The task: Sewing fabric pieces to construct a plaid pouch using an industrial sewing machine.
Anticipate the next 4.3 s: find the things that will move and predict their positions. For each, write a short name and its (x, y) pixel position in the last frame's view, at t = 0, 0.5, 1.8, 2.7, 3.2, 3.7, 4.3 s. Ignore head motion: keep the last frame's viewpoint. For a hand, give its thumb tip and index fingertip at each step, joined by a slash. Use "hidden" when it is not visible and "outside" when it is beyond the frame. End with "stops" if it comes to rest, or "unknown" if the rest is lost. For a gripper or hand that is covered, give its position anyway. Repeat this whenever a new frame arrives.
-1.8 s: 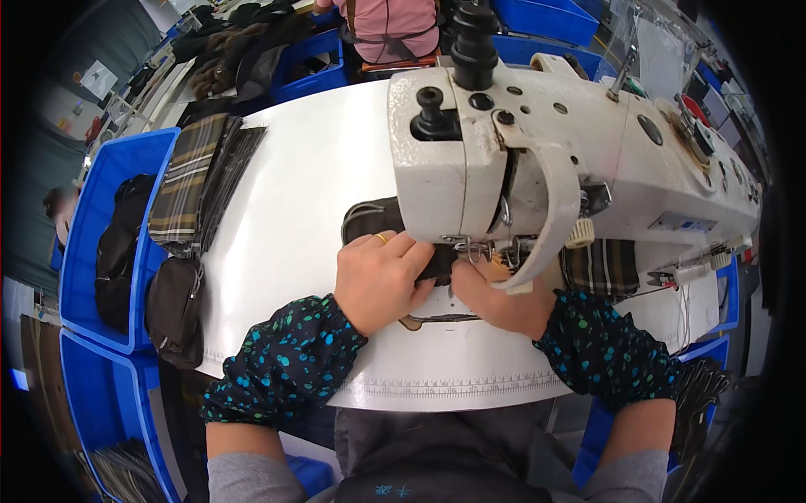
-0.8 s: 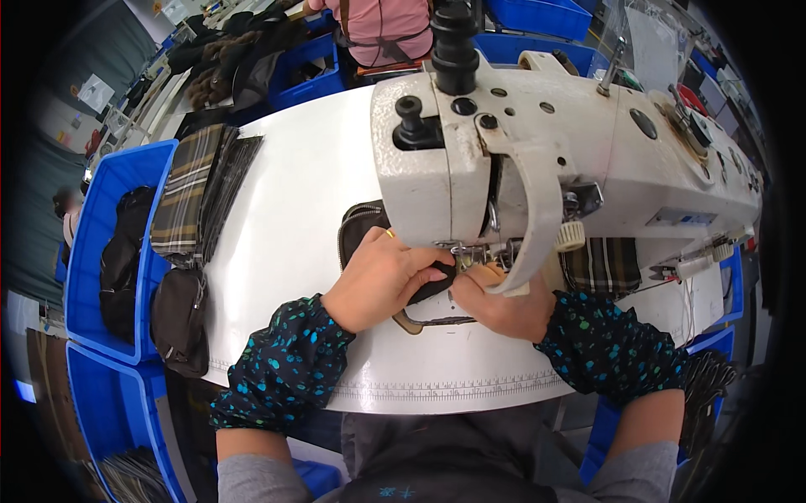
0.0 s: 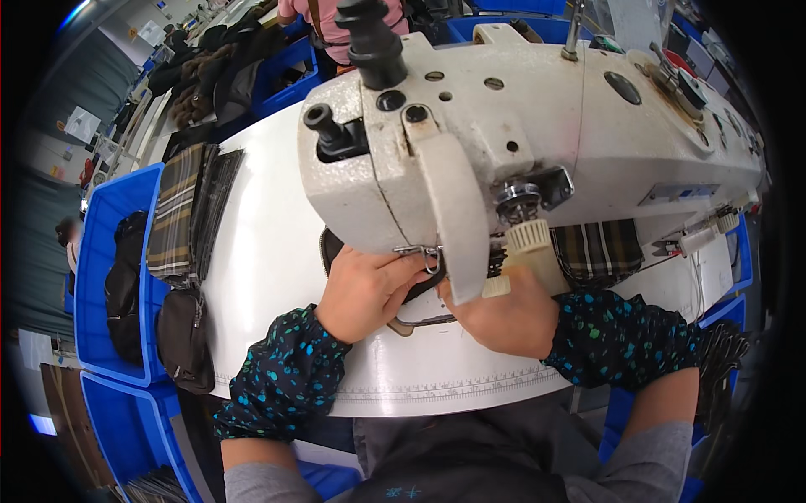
dark zippered fabric pouch: (375, 262) (373, 261) (363, 261) (381, 310) (390, 314) (403, 321) (403, 320)
left hand: (419, 274)/(420, 261) (418, 281)/(424, 265) (412, 261)/(415, 248) (412, 258)/(412, 232) (413, 262)/(404, 227) (410, 270)/(399, 246) (416, 262)/(410, 236)
right hand: (461, 310)/(459, 304) (465, 308)/(467, 303) (457, 290)/(440, 271) (458, 302)/(452, 293) (465, 300)/(440, 285) (458, 282)/(463, 275) (469, 289)/(463, 269)

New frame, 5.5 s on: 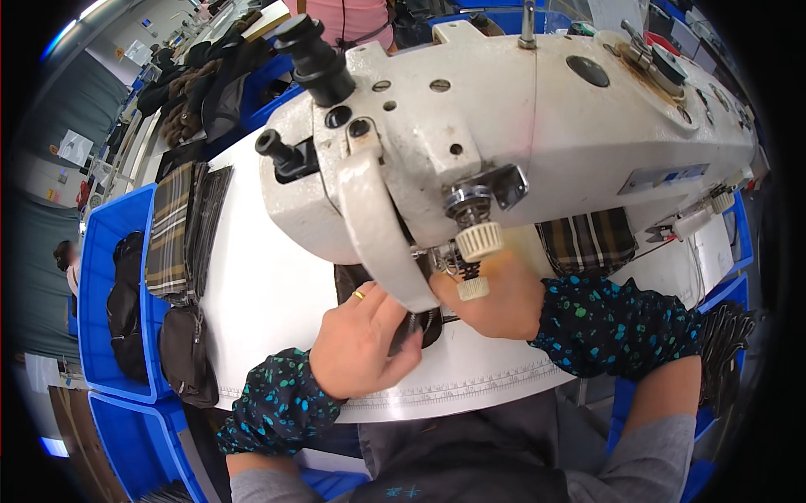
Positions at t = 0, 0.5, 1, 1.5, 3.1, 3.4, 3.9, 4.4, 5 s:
dark zippered fabric pouch: (380, 302) (377, 300) (379, 294) (375, 270) (367, 274) (358, 273) (366, 280) (371, 284) (364, 283)
left hand: (410, 336)/(415, 294) (397, 320)/(404, 305) (413, 326)/(429, 304) (406, 284)/(416, 267) (389, 285)/(409, 266) (391, 286)/(396, 273) (399, 286)/(411, 272) (400, 284)/(406, 268) (395, 316)/(417, 296)
right hand: (443, 299)/(449, 298) (441, 348)/(448, 332) (454, 354)/(454, 332) (448, 318)/(447, 302) (446, 315)/(430, 298) (447, 310)/(435, 298) (450, 311)/(429, 289) (446, 306)/(429, 290) (446, 326)/(442, 313)

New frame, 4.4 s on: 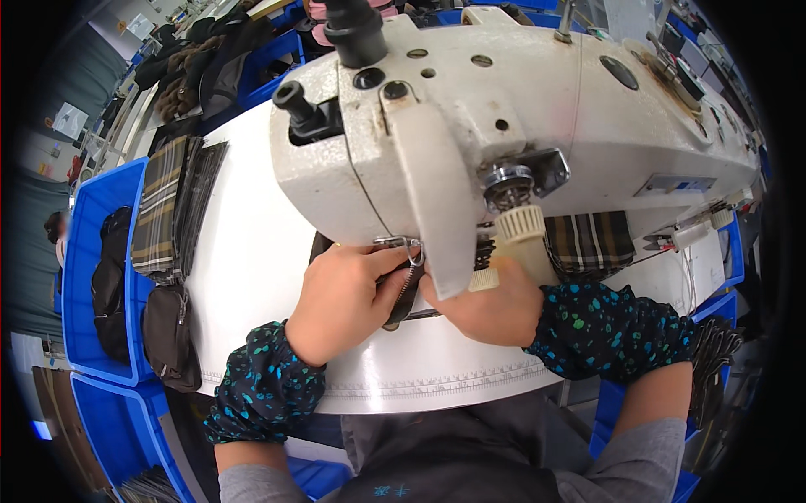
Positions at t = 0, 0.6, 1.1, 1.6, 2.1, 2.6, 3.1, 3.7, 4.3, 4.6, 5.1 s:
dark zippered fabric pouch: (365, 270) (358, 269) (366, 275) (365, 273) (358, 263) (357, 259) (349, 258) (351, 265) (373, 285) (380, 295) (379, 305)
left hand: (395, 271)/(402, 256) (389, 304)/(413, 285) (396, 308)/(413, 294) (401, 292)/(414, 286) (387, 284)/(409, 265) (383, 284)/(403, 268) (393, 297)/(419, 271) (400, 287)/(417, 264) (398, 276)/(408, 265) (402, 275)/(415, 261) (385, 276)/(391, 257)
right hand: (440, 297)/(423, 280) (440, 317)/(436, 304) (438, 342)/(435, 322) (439, 332)/(439, 317) (438, 308)/(441, 300) (441, 313)/(434, 299) (444, 325)/(433, 306) (443, 302)/(430, 286) (446, 294)/(431, 280) (444, 293)/(434, 282) (443, 325)/(431, 306)

